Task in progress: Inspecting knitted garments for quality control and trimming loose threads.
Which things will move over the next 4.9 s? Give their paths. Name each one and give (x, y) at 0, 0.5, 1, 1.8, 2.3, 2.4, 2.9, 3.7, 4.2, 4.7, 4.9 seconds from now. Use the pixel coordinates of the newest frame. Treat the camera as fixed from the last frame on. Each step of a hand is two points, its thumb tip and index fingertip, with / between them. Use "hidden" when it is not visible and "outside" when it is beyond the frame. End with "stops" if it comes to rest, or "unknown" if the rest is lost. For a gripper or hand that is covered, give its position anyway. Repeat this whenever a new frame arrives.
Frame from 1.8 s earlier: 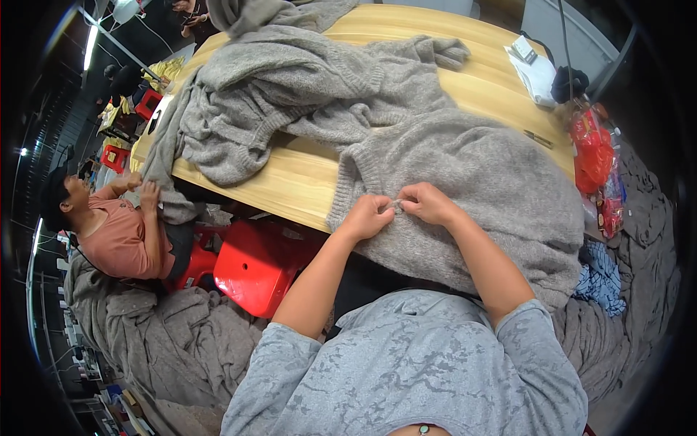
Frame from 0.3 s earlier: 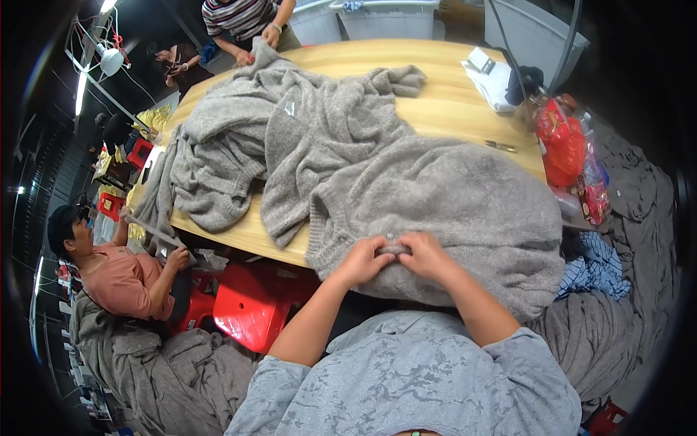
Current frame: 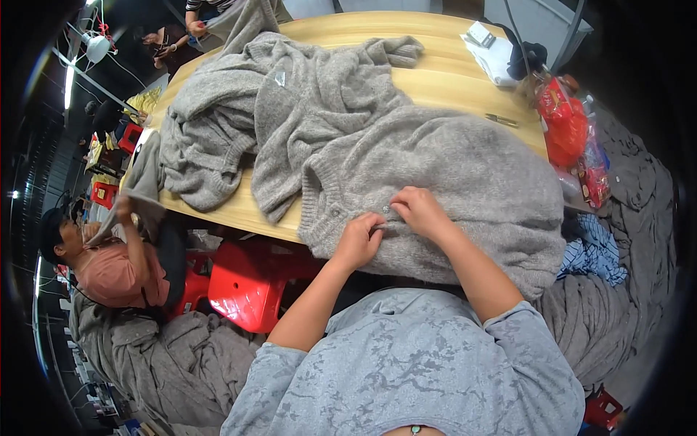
grey knitted cardigan: (436, 191) (453, 191) (442, 188) (438, 187) (435, 190) (435, 190) (436, 186) (446, 191) (446, 190) (458, 196) (459, 191)
left hand: (381, 232)/(382, 225) (376, 223)/(381, 215) (379, 219)/(383, 206) (378, 217)/(384, 210) (378, 220)/(382, 217) (379, 222)/(382, 220) (376, 214)/(378, 211) (409, 226)/(407, 223) (409, 237)/(406, 232) (396, 229)/(402, 221) (394, 228)/(397, 217)
right hand: (395, 206)/(394, 203) (382, 210)/(385, 211) (386, 215)/(391, 209) (393, 214)/(392, 210) (395, 215)/(392, 214) (394, 216)/(393, 217) (400, 221)/(402, 214) (415, 233)/(420, 226) (423, 230)/(419, 221) (404, 219)/(408, 219) (401, 218)/(405, 219)

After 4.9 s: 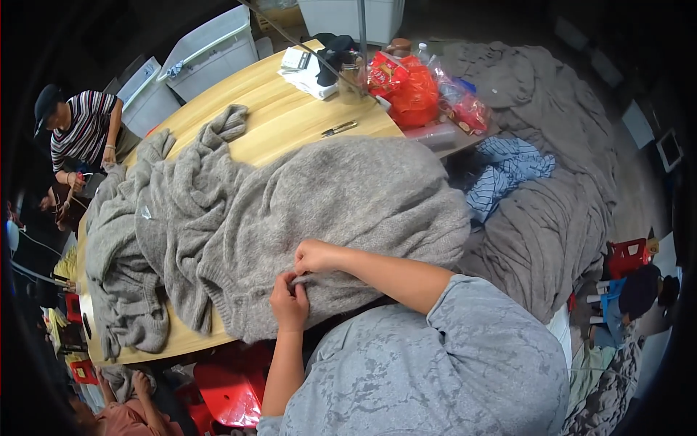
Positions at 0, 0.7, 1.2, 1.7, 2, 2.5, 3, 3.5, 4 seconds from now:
grey knitted cardigan: (332, 218) (339, 216) (344, 218) (337, 217) (320, 224) (349, 219) (324, 285) (594, 112) hidden
grey knitted cardigan: (183, 207) (183, 207) (183, 207) (183, 207) (183, 207) (183, 207) (183, 207) (194, 196) (192, 203)
left hand: (297, 284)/(293, 274) (294, 279)/(295, 272) (294, 278)/(295, 275) (293, 280)/(291, 284) (295, 273)/(296, 272) (247, 292)/(232, 276) (179, 293)/(176, 278) (208, 286)/(209, 276) (218, 277)/(217, 274)
right hand: (297, 273)/(302, 271) (300, 276)/(303, 271) (298, 276)/(301, 273) (300, 271)/(301, 269) (302, 267)/(302, 264) (339, 290)/(318, 246) (295, 348)/(283, 340) (642, 137)/(659, 145) (466, 196)/(476, 173)

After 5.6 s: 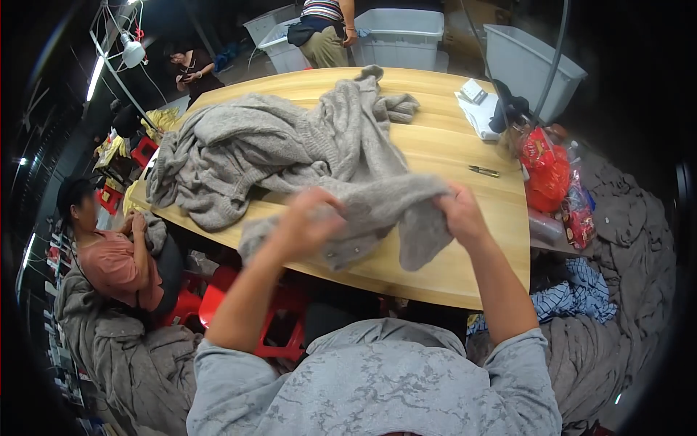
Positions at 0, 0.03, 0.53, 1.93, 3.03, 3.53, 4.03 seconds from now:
grey knitted cardigan: (365, 191) (365, 192) (364, 191) (388, 161) (510, 253) (530, 223) (511, 126)
left hand: (327, 231)/(328, 209) (356, 254)/(357, 227) (347, 238)/(351, 221) (416, 114)/(421, 32) (502, 178)/(515, 161) (475, 183)/(482, 163) outside
right hand: (429, 195)/(419, 189) (435, 189)/(423, 183) (464, 173)/(470, 167) (433, 188)/(450, 99) unknown

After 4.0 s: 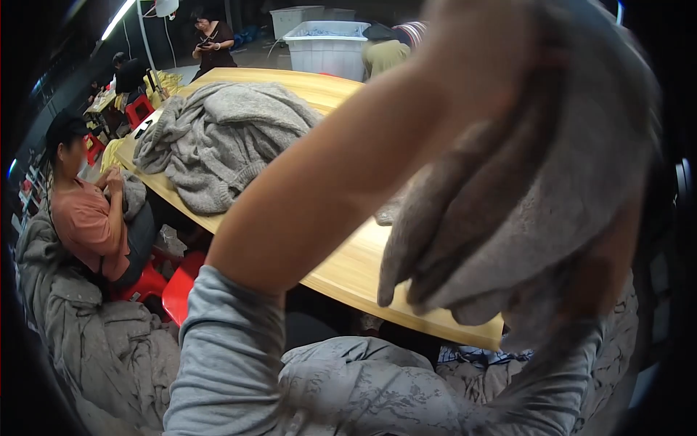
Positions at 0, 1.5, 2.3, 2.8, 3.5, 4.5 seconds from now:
grey knitted cardigan: (523, 185) (402, 266) (398, 266) (398, 263) (398, 274) (402, 271)
metal thread snips: (479, 216) (479, 216) (479, 216) (479, 216) (475, 215) (366, 227)
left hand: (542, 22)/outside (354, 210)/(366, 198) (317, 255)/(322, 234) (310, 261)/(314, 250) (322, 236)/(323, 232) (330, 226)/(329, 223)
right hand: (624, 49)/(617, 41) (428, 250)/(431, 239) (480, 296)/(474, 282) (386, 312)/(380, 303) (482, 223)/(482, 217) (366, 230)/(374, 227)

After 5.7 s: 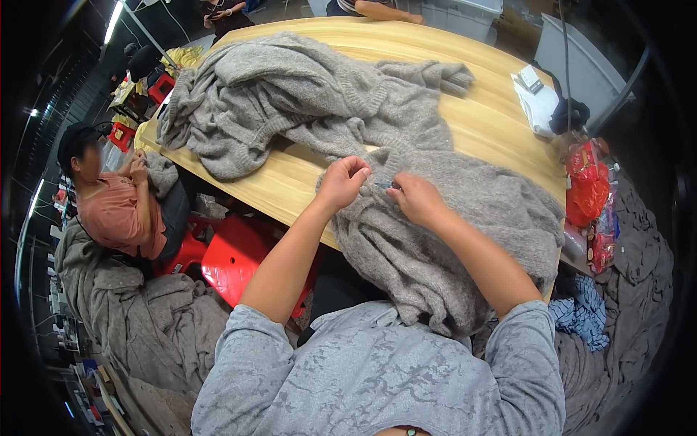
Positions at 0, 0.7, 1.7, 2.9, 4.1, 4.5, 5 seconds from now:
metal thread snips: (388, 186) (382, 183) (513, 159) stops
left hand: (367, 171)/(366, 172) (373, 173)/(370, 171) (348, 213)/(348, 209) (369, 213)/(374, 204) (367, 203)/(366, 203) (364, 202)/(364, 202) (367, 208)/(366, 204)
right hand: (389, 190)/(400, 189) (384, 187)/(393, 187) (358, 219)/(359, 204) (373, 202)/(376, 198) (376, 204)/(376, 200) (375, 207)/(373, 204) (374, 206)/(374, 208)

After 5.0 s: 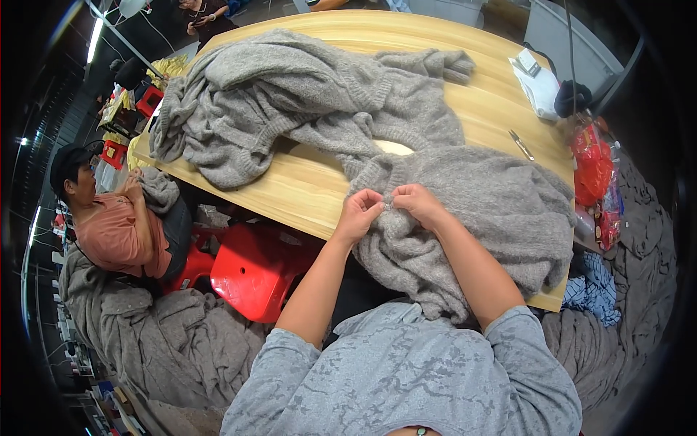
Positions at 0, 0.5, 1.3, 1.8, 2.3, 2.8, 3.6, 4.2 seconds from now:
left hand: (382, 205)/(381, 201) (352, 200)/(354, 188) (389, 217)/(385, 217) (390, 236)/(392, 229) (389, 231)/(395, 225) (391, 226)/(397, 215) (390, 220)/(388, 217) (390, 216)/(391, 213)
right hand: (390, 203)/(390, 205) (424, 256)/(434, 253) (395, 222)/(401, 218) (406, 237)/(408, 235) (400, 220)/(403, 221) (397, 216)/(402, 221) (401, 218)/(405, 219) (403, 216)/(404, 214)

